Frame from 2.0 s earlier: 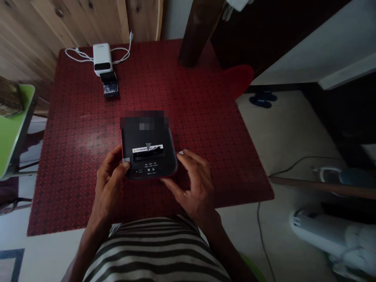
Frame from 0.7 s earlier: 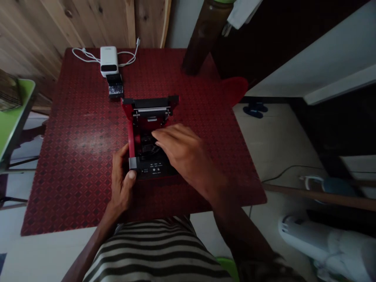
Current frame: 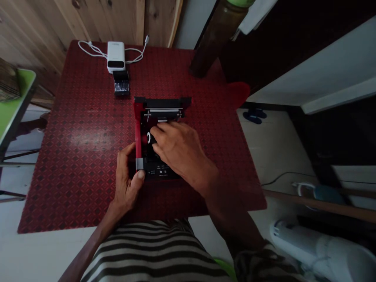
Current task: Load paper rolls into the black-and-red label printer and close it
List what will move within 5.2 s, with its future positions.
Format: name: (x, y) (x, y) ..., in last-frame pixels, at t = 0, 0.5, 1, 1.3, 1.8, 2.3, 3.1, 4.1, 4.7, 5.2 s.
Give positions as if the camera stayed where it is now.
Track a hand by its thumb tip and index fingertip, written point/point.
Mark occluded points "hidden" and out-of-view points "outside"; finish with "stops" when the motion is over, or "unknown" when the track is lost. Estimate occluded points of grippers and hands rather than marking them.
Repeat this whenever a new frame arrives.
black paper roll with white ends: (153, 138) (183, 131) (185, 117) stops
black paper roll with white ends: hidden hidden (192, 161) (192, 161) (192, 159) (256, 171) (157, 142) (157, 146) (161, 147) (161, 147)
left hand: (140, 170)/(136, 144) (140, 169)/(137, 144) (140, 169)/(136, 143) (136, 168)/(134, 142) (138, 167)/(137, 144) (138, 167)/(136, 145) (139, 169)/(136, 144) (137, 163)/(132, 141) (150, 156)/(152, 154) (149, 163)/(155, 165)
right hand: (156, 136)/(151, 139) (180, 133)/(179, 126) (179, 118)/(182, 112) (181, 127)/(187, 110) (185, 163)/(183, 154) (210, 165)/(199, 149) (159, 137)/(151, 144) (158, 141)/(151, 150) (169, 139)/(159, 139) (178, 126)/(161, 122)

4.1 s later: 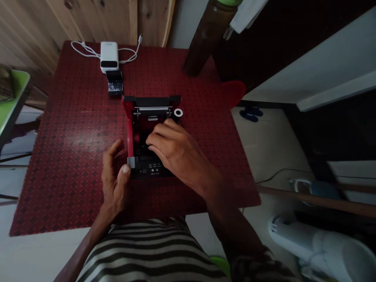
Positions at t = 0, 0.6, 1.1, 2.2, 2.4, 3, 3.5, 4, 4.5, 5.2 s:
black paper roll with white ends: (149, 144) (152, 145) (152, 145) (152, 145) (152, 145) (152, 145) (152, 145) (152, 145) (147, 138) (159, 139)
left hand: (129, 161)/(124, 140) (142, 154)/(144, 153) (141, 161)/(147, 163) (135, 145)/(129, 130) (135, 145)/(129, 130) (131, 158)/(128, 139) (133, 157)/(128, 138) (132, 166)/(131, 137) (144, 176)/(128, 138) (144, 176)/(130, 137)
right hand: (150, 140)/(144, 149) (159, 136)/(150, 138) (168, 124)/(152, 121) (178, 151)/(157, 139) (178, 153)/(157, 138) (180, 167)/(165, 160) (181, 166)/(166, 159) (190, 155)/(180, 147) (147, 131)/(136, 132) (160, 141)/(152, 138)

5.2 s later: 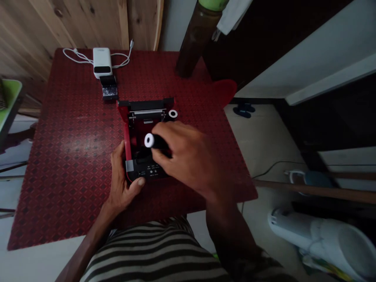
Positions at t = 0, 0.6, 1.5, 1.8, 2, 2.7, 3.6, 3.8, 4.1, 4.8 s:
black paper roll with white ends: (172, 115) (172, 115) (186, 114) (197, 132) (148, 141) (147, 146) stops
black paper roll with white ends: (155, 142) (183, 154) stops
left hand: (143, 179)/(127, 141) (144, 179)/(128, 142) (144, 180)/(127, 140) (144, 180)/(127, 141) (144, 180)/(127, 142) (145, 180)/(126, 141) (121, 107)/(127, 115) (134, 136)/(125, 127) (137, 150)/(126, 130) (133, 152)/(126, 135)
right hand: (156, 143)/(149, 141) (180, 160)/(177, 150) (174, 119)/(179, 115) (185, 146)/(181, 129) (157, 144)/(148, 143) (150, 138)/(139, 143) (155, 152)/(145, 157) (158, 158)/(147, 161) (159, 160)/(148, 162) (162, 167)/(155, 145)

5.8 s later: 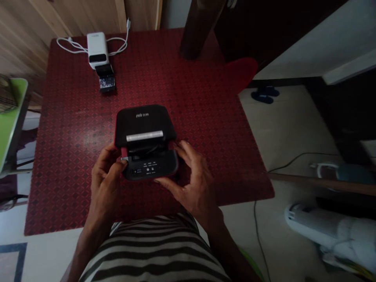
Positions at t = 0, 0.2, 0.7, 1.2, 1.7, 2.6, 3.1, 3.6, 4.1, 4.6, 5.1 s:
black paper roll with white ends: (145, 141) (145, 141) (145, 141) (143, 134) (193, 103) (180, 112) stops
black paper roll with white ends: (183, 149) (183, 149) (183, 149) (183, 149) (183, 149) (183, 149) (197, 151) (141, 138) (146, 142) (142, 142) hidden
left hand: (126, 157)/(123, 141) (126, 157)/(122, 140) (135, 180)/(122, 140) (139, 178)/(123, 139) (139, 177)/(122, 139) (136, 177)/(123, 139) (138, 178)/(121, 141) (139, 177)/(121, 140) (138, 177)/(121, 140) (102, 132)/(103, 111) (121, 121)/(117, 109)
right hand: (154, 177)/(181, 138) (154, 177)/(179, 137) (143, 134)/(136, 138) (143, 132)/(133, 130) (183, 112)/(185, 103) (189, 151)/(184, 137) (184, 154)/(172, 140) (149, 134)/(142, 139) (150, 136)/(136, 141) (145, 144)/(143, 152) (152, 154)/(144, 158)

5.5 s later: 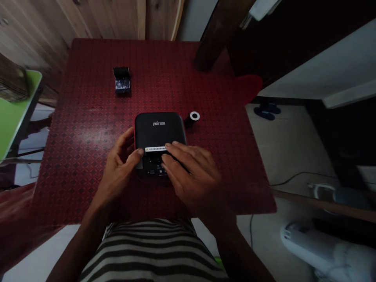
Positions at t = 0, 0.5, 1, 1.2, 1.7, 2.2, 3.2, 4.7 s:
left hand: (145, 147)/(138, 128) (140, 148)/(137, 131) (139, 159)/(137, 138) (140, 160)/(138, 137) (140, 160)/(137, 138) (140, 160)/(137, 138) (141, 159)/(138, 138) (165, 186)/(134, 138)
right hand: (167, 160)/(157, 160) (168, 164)/(159, 151) (159, 175)/(173, 156) (160, 174)/(171, 157) (160, 174)/(172, 156) (159, 179)/(173, 157) (158, 184)/(173, 156) (178, 184)/(181, 150)

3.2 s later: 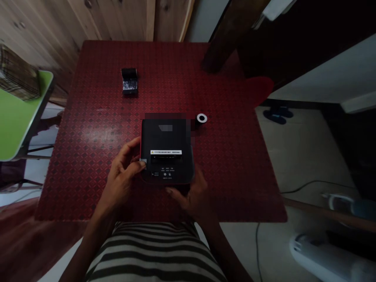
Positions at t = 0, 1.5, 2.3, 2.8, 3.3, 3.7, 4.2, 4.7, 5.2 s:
black-and-red label printer: (167, 151) (168, 145) (169, 144) (169, 144) (169, 145) (169, 144) (167, 143) (166, 143) (164, 142)
black paper roll with white ends: hidden (165, 145) (165, 145) (164, 145) (163, 142) (161, 140) (214, 163) (199, 167) (199, 167)
left hand: (146, 160)/(144, 139) (169, 188)/(141, 139) (171, 190)/(143, 139) (172, 188)/(143, 139) (172, 188)/(141, 139) (171, 187)/(142, 139) (170, 185)/(141, 138) stops
right hand: (162, 185)/(179, 158) (184, 187)/(187, 153) (164, 139)/(156, 147) (164, 142)/(156, 142) (163, 133)/(155, 134) (169, 142)/(158, 137) (204, 167)/(212, 156) (207, 179)/(197, 159) (194, 126)/(193, 116)

